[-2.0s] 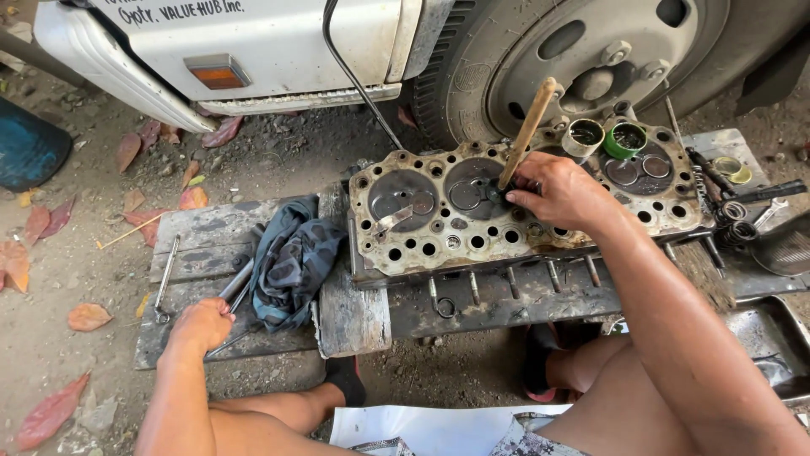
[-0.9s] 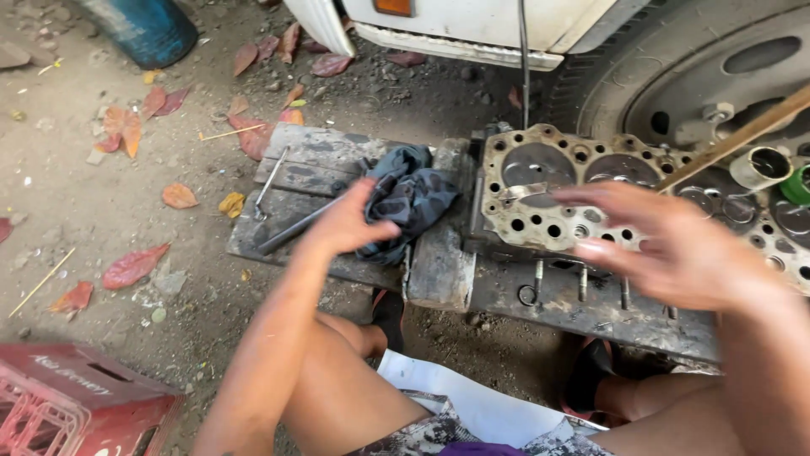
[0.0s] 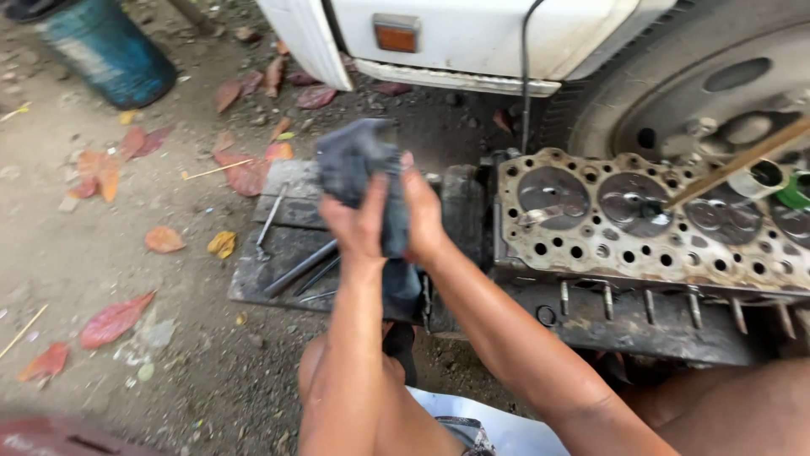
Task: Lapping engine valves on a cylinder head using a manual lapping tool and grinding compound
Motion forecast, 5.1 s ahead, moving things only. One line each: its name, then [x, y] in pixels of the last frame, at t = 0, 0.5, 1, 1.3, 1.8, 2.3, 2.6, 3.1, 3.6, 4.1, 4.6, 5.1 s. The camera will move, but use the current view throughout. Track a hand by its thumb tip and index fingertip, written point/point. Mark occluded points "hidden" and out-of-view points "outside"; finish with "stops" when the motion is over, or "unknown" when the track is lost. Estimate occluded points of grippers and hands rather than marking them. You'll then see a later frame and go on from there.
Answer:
wooden valve lapping stick with suction cup: [739, 165] [739, 165] [735, 153] [740, 149] [733, 149] [741, 150] [755, 144] [697, 181] [667, 189] [655, 196] [650, 198] [664, 195]
blue-grey camouflage rag: [367, 190] [407, 214] [343, 200] [363, 205] [426, 227] [420, 230] [419, 232] [402, 250] stops
left hand: [392, 170]/[369, 159] [363, 177]/[334, 160] [341, 151]/[312, 146] [379, 162]/[339, 162] [444, 227]/[433, 189] [444, 232]/[433, 196] [451, 244]/[434, 192] [545, 224]/[560, 192] [627, 224]/[627, 227] [619, 228]/[621, 231] [620, 227]/[620, 234] [628, 220]/[628, 227]
right hand: [408, 157]/[385, 170] [413, 125]/[384, 109] [648, 188]/[650, 186] [654, 196]/[661, 202] [654, 202]/[661, 204] [661, 215]/[673, 205] [652, 183]/[652, 176] [709, 230]/[699, 208] [677, 237]/[664, 234] [639, 248]/[645, 225] [640, 245]/[645, 229] [635, 245]/[654, 236]

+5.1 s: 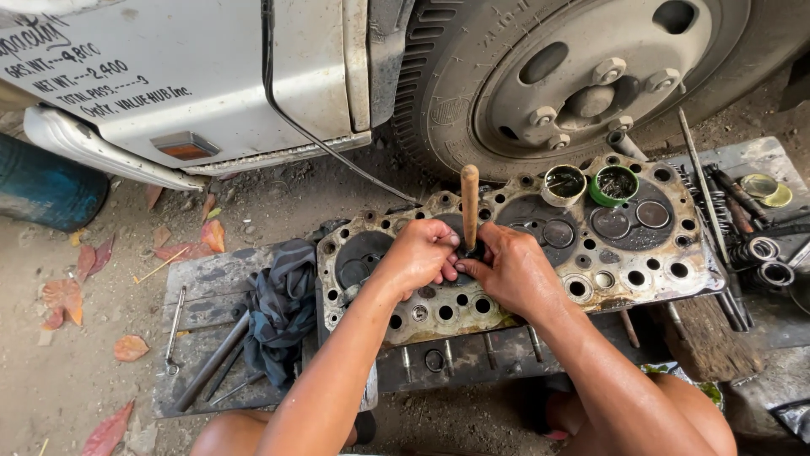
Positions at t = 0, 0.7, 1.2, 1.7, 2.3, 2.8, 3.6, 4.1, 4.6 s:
wooden valve lapping stick with suction cup: [470, 213] [487, 216] [503, 210] [494, 215] [478, 213] [479, 213] [468, 216] stops
small flat grey metal blade: [353, 293] hidden hidden [386, 276] [428, 249] hidden hidden [432, 240] hidden
left hand: [453, 243]/[460, 247] [380, 288]/[375, 265] [363, 308]/[353, 303] [389, 285]/[389, 274] [422, 253]/[429, 253] [428, 255]/[428, 256] [433, 258]/[434, 249] [421, 248]/[429, 234] [443, 240]/[451, 251]
right hand: [459, 269]/[479, 253] [464, 279]/[476, 263] [478, 267]/[469, 237] [490, 264]/[481, 246] [455, 272]/[472, 251] [454, 269]/[451, 242] [454, 274]/[480, 250] stops

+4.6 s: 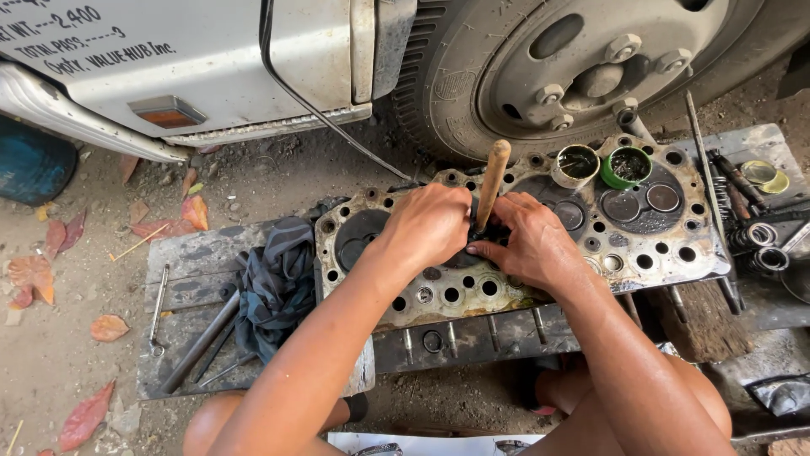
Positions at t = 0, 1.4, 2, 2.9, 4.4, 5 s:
wooden valve lapping stick with suction cup: [490, 190] [480, 190] [484, 189] [503, 178] stops
left hand: [459, 216]/[466, 228] [461, 232]/[461, 225] [461, 230]/[464, 218] [403, 259]/[407, 253] [453, 237]/[455, 240] [452, 234]/[454, 244]
right hand: [466, 253]/[495, 229] [478, 247]/[487, 219] [480, 247]/[488, 217] [473, 251]/[481, 220] stops

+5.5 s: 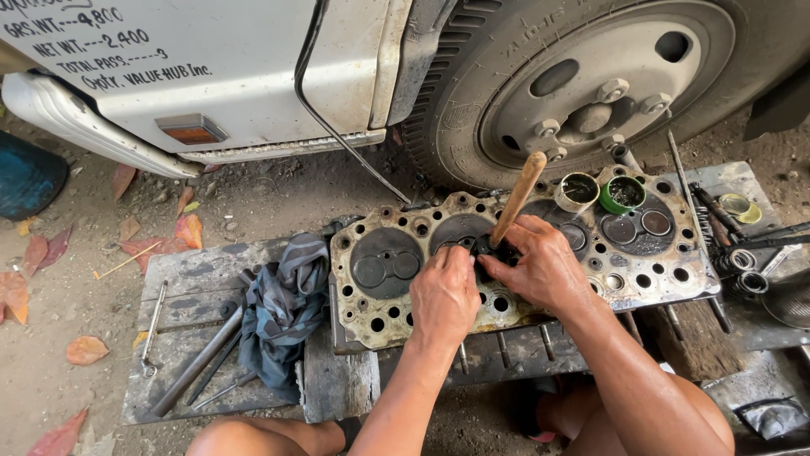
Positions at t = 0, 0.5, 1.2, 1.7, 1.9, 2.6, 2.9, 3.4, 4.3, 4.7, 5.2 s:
wooden valve lapping stick with suction cup: [515, 203] [515, 203] [511, 205] [509, 205] [507, 206] [506, 211] [506, 211] [482, 190] [604, 192] [558, 242] [591, 386]
small flat grey metal blade: hidden hidden hidden hidden hidden hidden hidden hidden [429, 273] [425, 349] outside
left hand: [465, 256]/[467, 263] [470, 257]/[470, 262] [474, 255]/[470, 259] [474, 255]/[470, 255] [473, 257]/[469, 258] [475, 250]/[475, 250] [476, 252]/[474, 252] [478, 250]/[473, 249] [425, 289]/[429, 286] [401, 430]/[408, 402] outside
right hand: [485, 263]/[493, 238] [484, 263]/[493, 242] [487, 265]/[502, 247] [486, 264]/[502, 248] [487, 264]/[505, 249] [484, 267]/[502, 250] [482, 267]/[503, 249] [482, 266]/[502, 249] [498, 255]/[492, 245] [513, 307]/[488, 300] [502, 438]/[473, 397]

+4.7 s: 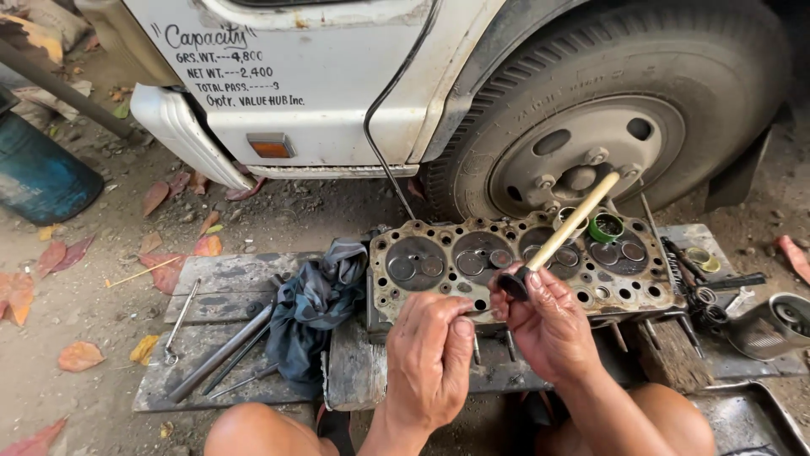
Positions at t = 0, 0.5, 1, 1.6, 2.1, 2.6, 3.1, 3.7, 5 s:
wooden valve lapping stick with suction cup: [566, 231] [595, 297] [693, 347] [694, 391] [678, 410] [681, 420] [676, 431] [600, 330] [693, 389]
small flat grey metal blade: [472, 297] [490, 387] [501, 402] [508, 409] [505, 417] [509, 427] [499, 433] [437, 392] [462, 415]
left hand: [469, 319]/[472, 306] [489, 398]/[472, 373] [498, 414]/[475, 394] [509, 421]/[484, 402] [508, 429]/[481, 412] [510, 443]/[478, 418] [499, 448]/[470, 421] [431, 402]/[429, 368] [455, 429]/[469, 384]
right hand: [533, 279]/[513, 276] [533, 346]/[511, 321] [521, 378]/[514, 344] [514, 399]/[510, 367] [509, 404]/[510, 376] [526, 417]/[523, 383] [519, 423]/[517, 386] [541, 379]/[511, 356] [526, 418]/[515, 382]

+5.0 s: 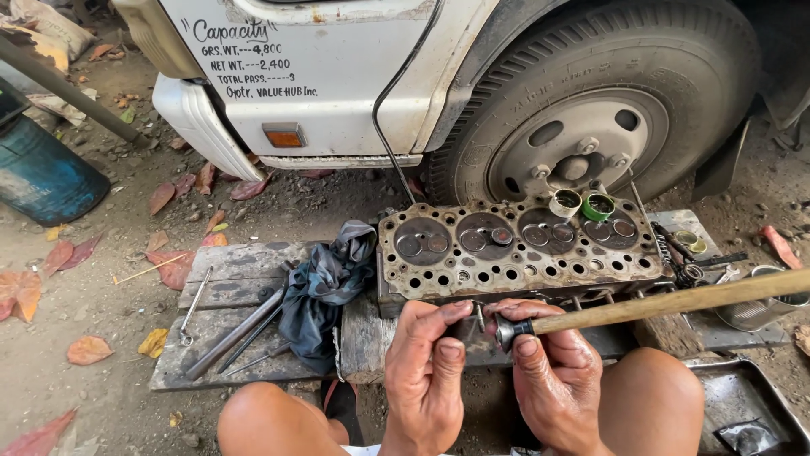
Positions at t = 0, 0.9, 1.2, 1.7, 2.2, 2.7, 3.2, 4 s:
wooden valve lapping stick with suction cup: [658, 304] [531, 276] [533, 282] [653, 207] [547, 182] [573, 176] [574, 164] [532, 186]
blue-grey camouflage rag: [325, 291] [325, 291] [325, 291] [325, 291] [325, 291] [332, 266] [285, 254] [313, 274]
small flat grey metal blade: [466, 327] [448, 359] [441, 349] [430, 335] [422, 323] stops
left hand: [460, 339]/[471, 308] [442, 359]/[437, 357] [433, 342]/[427, 340] [432, 333]/[424, 324] [446, 363]/[439, 362] [362, 233]/[326, 199] [246, 223]/[259, 219] [304, 234]/[289, 242]
right hand: [521, 342]/[510, 317] [527, 300]/[505, 299] [540, 293]/[525, 293] [547, 233]/[544, 224] [508, 222]/[507, 217] [519, 217]/[518, 213] [512, 210]/[522, 211] [503, 230]/[506, 227]

